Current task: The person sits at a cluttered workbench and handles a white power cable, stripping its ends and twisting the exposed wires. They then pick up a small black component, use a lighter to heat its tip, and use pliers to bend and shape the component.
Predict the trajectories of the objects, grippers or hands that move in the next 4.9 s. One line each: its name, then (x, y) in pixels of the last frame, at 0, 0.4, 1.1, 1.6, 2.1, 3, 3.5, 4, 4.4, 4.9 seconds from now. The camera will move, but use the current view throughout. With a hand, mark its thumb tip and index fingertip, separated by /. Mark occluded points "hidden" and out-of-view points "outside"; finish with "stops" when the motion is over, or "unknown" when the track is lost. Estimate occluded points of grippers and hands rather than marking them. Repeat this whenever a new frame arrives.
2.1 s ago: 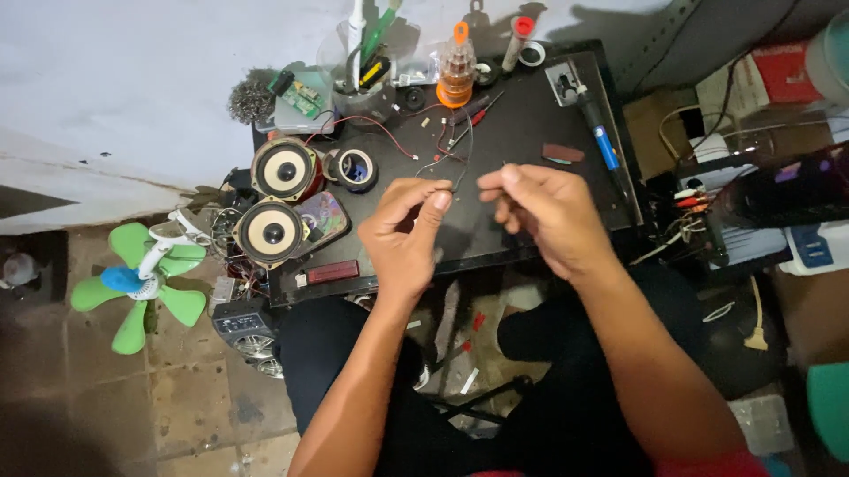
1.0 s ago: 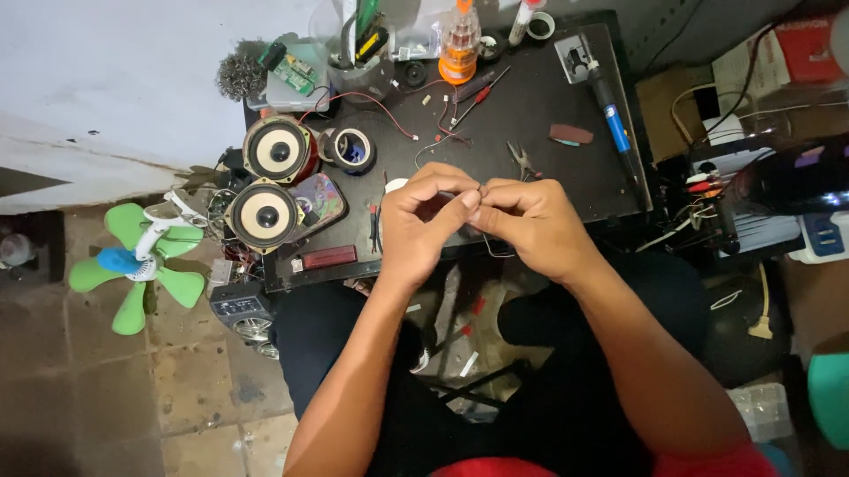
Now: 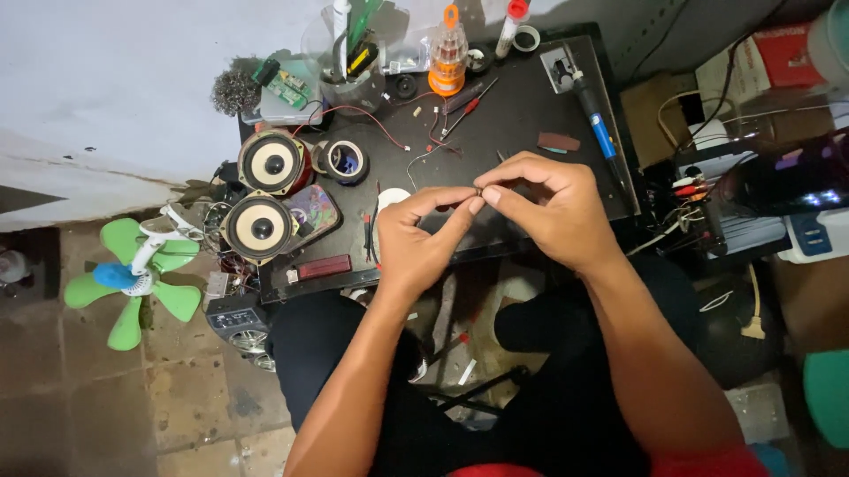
short thin grey wire: (479, 196) (481, 201) (475, 191) (475, 193) (477, 196) (471, 204) (472, 201) (479, 204) (483, 183) (458, 198)
left hand: (480, 201)/(479, 193) (485, 205)/(482, 199) (474, 194)/(471, 188) (474, 195)/(470, 190) (476, 198)/(472, 192) (465, 197)/(465, 201) (464, 195)/(466, 196) (470, 199)/(474, 201) (440, 181)/(442, 206) (450, 182)/(447, 188)
right hand: (485, 191)/(478, 185) (484, 190)/(483, 194) (487, 180)/(480, 188) (483, 186)/(473, 176) (488, 187)/(480, 189) (494, 204)/(490, 191) (478, 194)/(478, 194) (484, 193)/(487, 207) (508, 175)/(503, 186) (480, 187)/(477, 202)

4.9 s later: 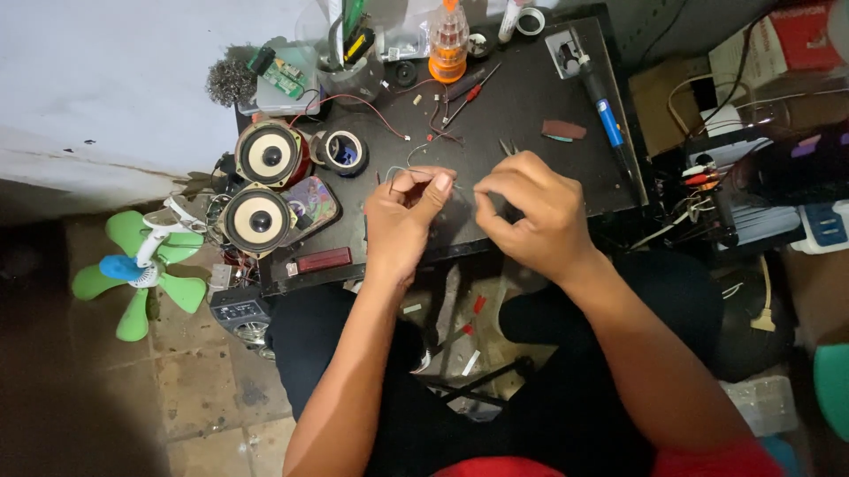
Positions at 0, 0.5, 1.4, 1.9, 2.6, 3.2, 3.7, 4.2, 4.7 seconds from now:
short thin grey wire: (458, 189) (462, 171) (479, 193) (482, 197) (487, 203) (480, 189) (481, 193) (482, 193) (466, 210)
left hand: (450, 173)/(447, 179) (417, 158)/(387, 132) (474, 195)/(475, 196) (481, 195)/(482, 199) (484, 199)/(482, 204) (475, 196)/(479, 196) (477, 199)/(478, 200) (480, 196)/(480, 196) (468, 184)/(459, 171)
right hand: (480, 177)/(477, 194) (496, 170)/(487, 180) (485, 187)/(487, 199) (493, 191)/(497, 203) (495, 205)/(496, 207) (492, 185)/(482, 182) (491, 185)/(487, 195) (490, 186)/(489, 195) (490, 185)/(483, 169)

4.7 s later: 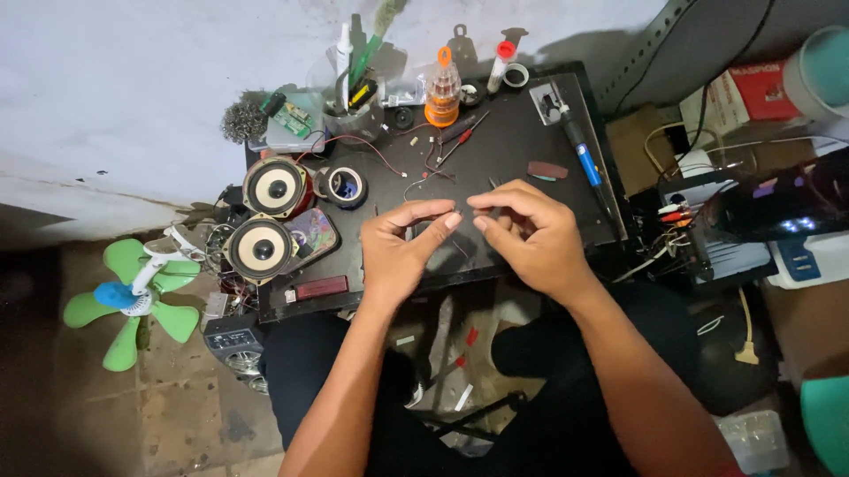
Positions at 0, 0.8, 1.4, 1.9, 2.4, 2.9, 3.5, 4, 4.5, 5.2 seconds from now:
short thin grey wire: (458, 241) (459, 213) (459, 213) (450, 203) (419, 192) (337, 189) (381, 193) (456, 209) (441, 196) (451, 201)
red lighter: (317, 288) (317, 288) (317, 288) (317, 288) (317, 288) (302, 288) (451, 223) (513, 218) (505, 225) (487, 233)
left hand: (460, 217)/(451, 205) (458, 223)/(451, 195) (453, 217)/(449, 196) (440, 204)/(449, 203) (420, 199)/(415, 191) (335, 192)/(335, 186) (376, 198)/(378, 194) (455, 212)/(455, 212) (436, 199)/(441, 198) (448, 204)/(453, 201)
right hand: (479, 218)/(474, 204) (472, 209)/(466, 211) (471, 210)/(461, 209) (458, 213)/(452, 215) (455, 198)/(450, 195) (359, 283)/(359, 278) (439, 225)/(438, 191) (460, 210)/(462, 203) (499, 192)/(482, 196) (484, 200)/(465, 239)

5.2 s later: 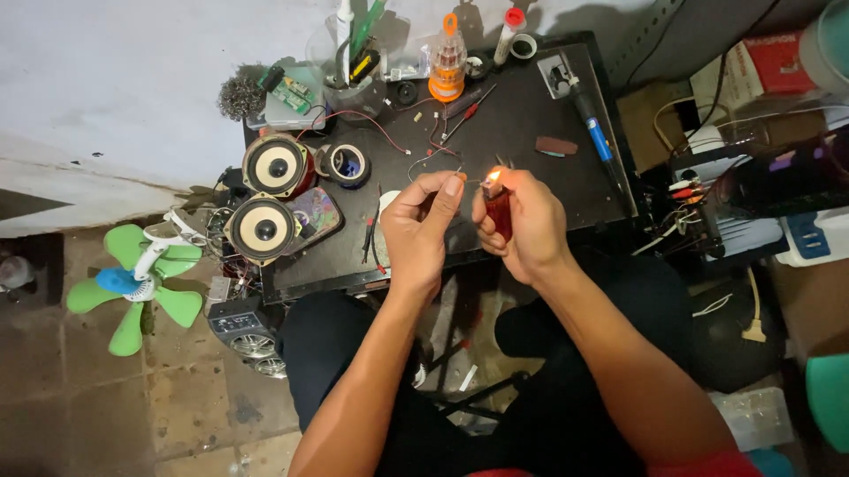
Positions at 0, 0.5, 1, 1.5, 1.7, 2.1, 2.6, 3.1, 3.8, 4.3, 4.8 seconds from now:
short thin grey wire: (460, 175) (463, 173) (461, 173) (462, 200) (423, 168) (428, 167) (468, 181) (488, 187) (491, 211) (503, 212) (505, 214)
red lighter: (497, 208) (490, 211) (518, 197) (515, 200) (574, 175) (515, 214) (532, 206) (542, 200) (544, 216) (553, 217) (555, 219)
left hand: (457, 179)/(462, 176) (462, 179)/(467, 177) (459, 181)/(462, 179) (455, 186)/(464, 193) (415, 177)/(425, 182) (428, 175)/(435, 176) (463, 186)/(468, 185) (480, 199)/(482, 192) (475, 205)/(490, 209) (499, 219)/(507, 213) (502, 223)/(506, 219)
right hand: (494, 174)/(475, 215) (489, 173)/(465, 219) (481, 179)/(479, 164) (502, 172)/(492, 174) (538, 168)/(532, 172) (471, 208)/(475, 199) (489, 182)/(486, 183) (500, 176)/(499, 178) (497, 203)/(498, 205) (504, 204)/(504, 210) (509, 204)/(510, 215)

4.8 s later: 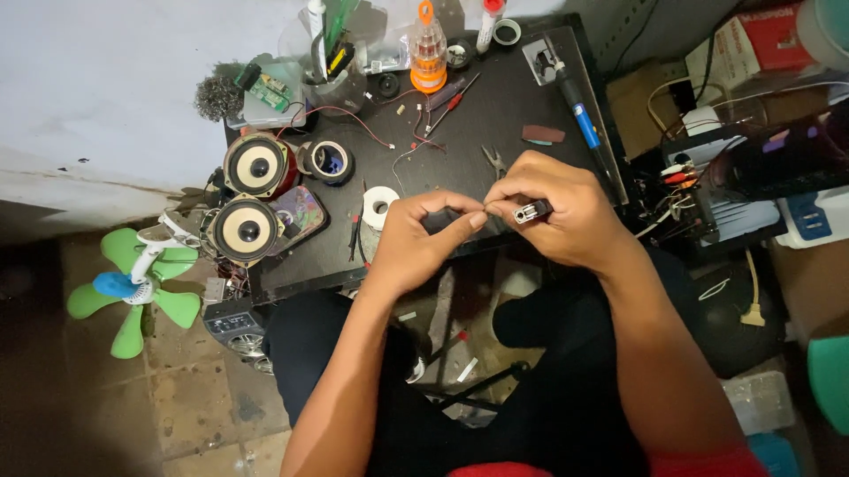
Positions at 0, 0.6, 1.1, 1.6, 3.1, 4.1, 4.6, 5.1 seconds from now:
short thin grey wire: (484, 208) (474, 199) (465, 195) (468, 194) (468, 200) (471, 200) (457, 217) (459, 228)
red lighter: (532, 212) (505, 207) (501, 196) (513, 183) (524, 194) (506, 207) (532, 184) (520, 199)
left hand: (483, 217)/(487, 212) (474, 196)/(472, 200) (459, 189)/(460, 197) (460, 190)/(464, 196) (463, 196)/(465, 198) (465, 201)/(468, 202) (459, 199)/(458, 192) (466, 207)/(466, 197)
right hand: (485, 198)/(487, 209) (483, 188)/(484, 201) (475, 188)/(477, 199) (476, 196)/(475, 201) (496, 190)/(492, 181) (475, 193)/(477, 202) (485, 192)/(481, 177) (478, 193)/(475, 191)

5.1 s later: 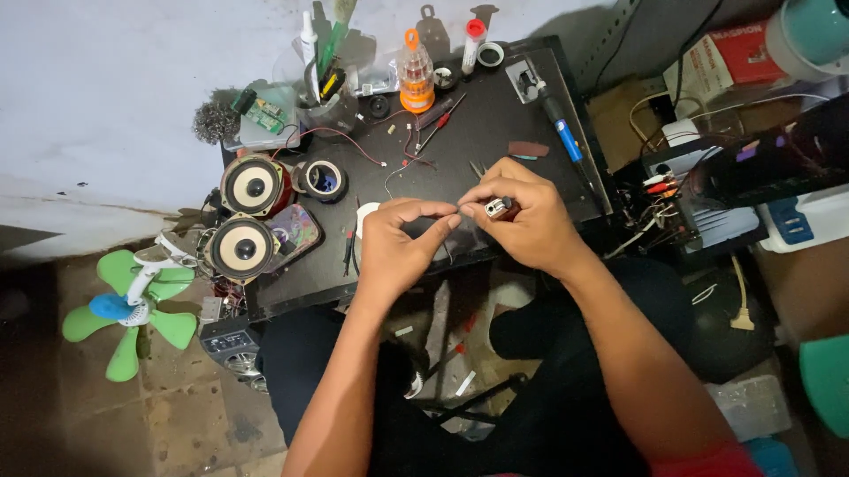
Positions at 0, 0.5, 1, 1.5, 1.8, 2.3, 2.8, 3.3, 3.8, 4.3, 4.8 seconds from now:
short thin grey wire: (448, 238) (435, 246) (422, 261) (430, 262) (443, 197) (388, 179) (402, 189) (411, 198) (425, 206) stops
red lighter: (500, 208) (492, 206) (482, 206) (480, 203) (476, 202) (435, 228) stops
black-handled pliers: (478, 170) (478, 170) (478, 170) (478, 170) (478, 170) (478, 170) (478, 170) (465, 188) (417, 196) (410, 207) (402, 210)
left hand: (455, 218)/(454, 209) (449, 220)/(450, 213) (444, 208)/(439, 196) (448, 210)/(446, 200) (437, 198)/(435, 188) (386, 185)/(378, 177) (398, 193)/(392, 185) (408, 201)/(403, 190) (422, 209)/(418, 197) stops
right hand: (466, 205)/(462, 203) (466, 202)/(466, 202) (451, 202)/(449, 187) (450, 197)/(453, 197) (451, 193)/(454, 197) (436, 238)/(435, 215) (484, 212)/(510, 180) (479, 207)/(498, 210) (442, 229)/(466, 234) (446, 229)/(458, 233) (441, 228)/(456, 232)

